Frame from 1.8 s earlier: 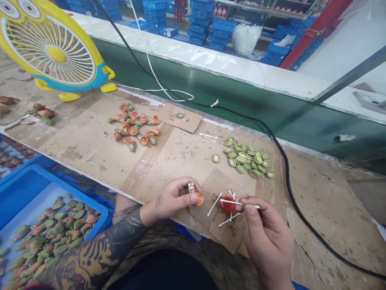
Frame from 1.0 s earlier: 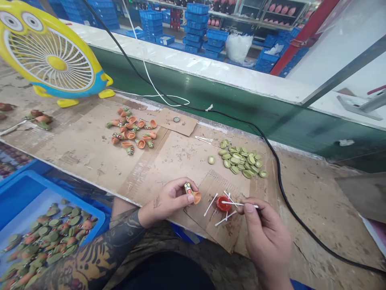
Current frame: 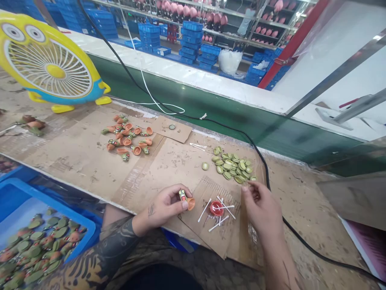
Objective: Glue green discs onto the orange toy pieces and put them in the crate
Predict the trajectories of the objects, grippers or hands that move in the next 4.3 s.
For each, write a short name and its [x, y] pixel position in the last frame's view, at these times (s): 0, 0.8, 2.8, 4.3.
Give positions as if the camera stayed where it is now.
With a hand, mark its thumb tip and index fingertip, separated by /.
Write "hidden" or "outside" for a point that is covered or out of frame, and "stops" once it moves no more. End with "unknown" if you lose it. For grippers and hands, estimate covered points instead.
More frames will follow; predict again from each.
orange and green toy figure: [186, 200] [185, 199] hidden outside
green disc: [245, 184] [247, 194] hidden outside
right hand: [243, 187]/[244, 183] [244, 196]/[243, 191] unknown

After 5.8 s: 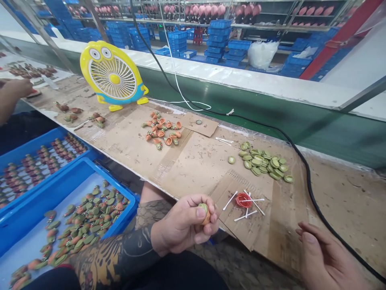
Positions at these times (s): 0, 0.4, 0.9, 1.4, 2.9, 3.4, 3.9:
orange and green toy figure: [205, 216] [211, 202] [209, 198] [193, 194] hidden hidden hidden
orange and green toy figure: [157, 143] [157, 143] [157, 143] [157, 143] [150, 146] [170, 148] [209, 179]
green disc: [202, 211] [208, 200] [212, 202] [195, 199] hidden hidden hidden
left hand: [209, 214]/[211, 215] [212, 201]/[219, 196] [219, 209]/[219, 198] [205, 214]/[204, 199] [156, 150]/[155, 145] [185, 153]/[178, 144] [216, 191]/[215, 178]

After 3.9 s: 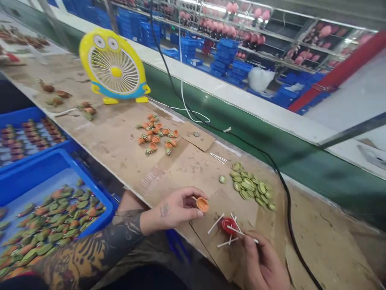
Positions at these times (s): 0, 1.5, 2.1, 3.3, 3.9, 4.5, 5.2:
orange and green toy figure: [200, 204] [202, 211] [203, 212] [199, 205] [201, 206] stops
white cotton swab: [242, 234] [240, 228] [248, 233] [241, 231] [224, 217] [222, 212] [243, 232]
left hand: [205, 218]/[205, 201] [204, 221]/[210, 208] [204, 222]/[209, 208] [202, 217]/[205, 204] stops
right hand: [250, 242]/[244, 240] [244, 232]/[239, 231] [250, 236]/[246, 233] [244, 230]/[241, 231] [229, 219]/[225, 218] [226, 213]/[221, 213] [249, 227]/[245, 225]

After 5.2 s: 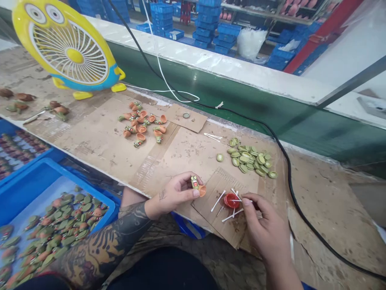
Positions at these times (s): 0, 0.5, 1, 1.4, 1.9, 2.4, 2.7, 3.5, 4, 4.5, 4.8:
orange and green toy figure: [198, 186] [196, 185] [194, 184] [195, 187] [219, 213] [215, 217] [212, 222] [218, 241] [219, 244] [208, 230] [201, 237]
green disc: hidden hidden [265, 188] [271, 192] [234, 212] [228, 218] [225, 223] [235, 243] [235, 244] [217, 234] [208, 244]

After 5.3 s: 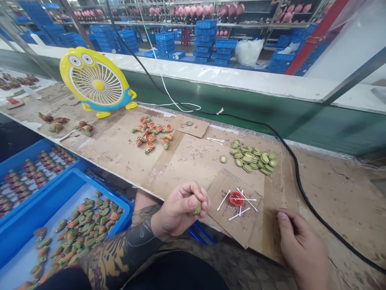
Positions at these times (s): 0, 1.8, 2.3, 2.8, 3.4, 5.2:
orange and green toy figure: [150, 147] hidden hidden [172, 159] [211, 195] [214, 195]
white cotton swab: [246, 200] hidden hidden [246, 200] [256, 201] [247, 205]
left hand: [198, 203]/[199, 202] [157, 156]/[157, 151] [159, 156]/[159, 154] [183, 165]/[181, 154] [213, 200]/[217, 192] [217, 204]/[217, 192]

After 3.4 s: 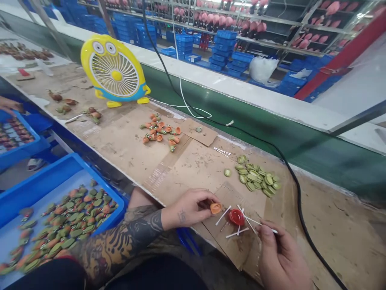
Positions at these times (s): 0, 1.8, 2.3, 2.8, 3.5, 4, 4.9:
orange and green toy figure: [213, 208] [214, 208] [211, 205] [209, 203] [215, 203] [209, 195] [216, 202]
white cotton swab: [261, 225] [251, 226] [246, 222] [240, 218] [236, 212] [275, 227] [259, 222]
right hand: [262, 227]/[258, 225] [247, 214]/[243, 216] unknown

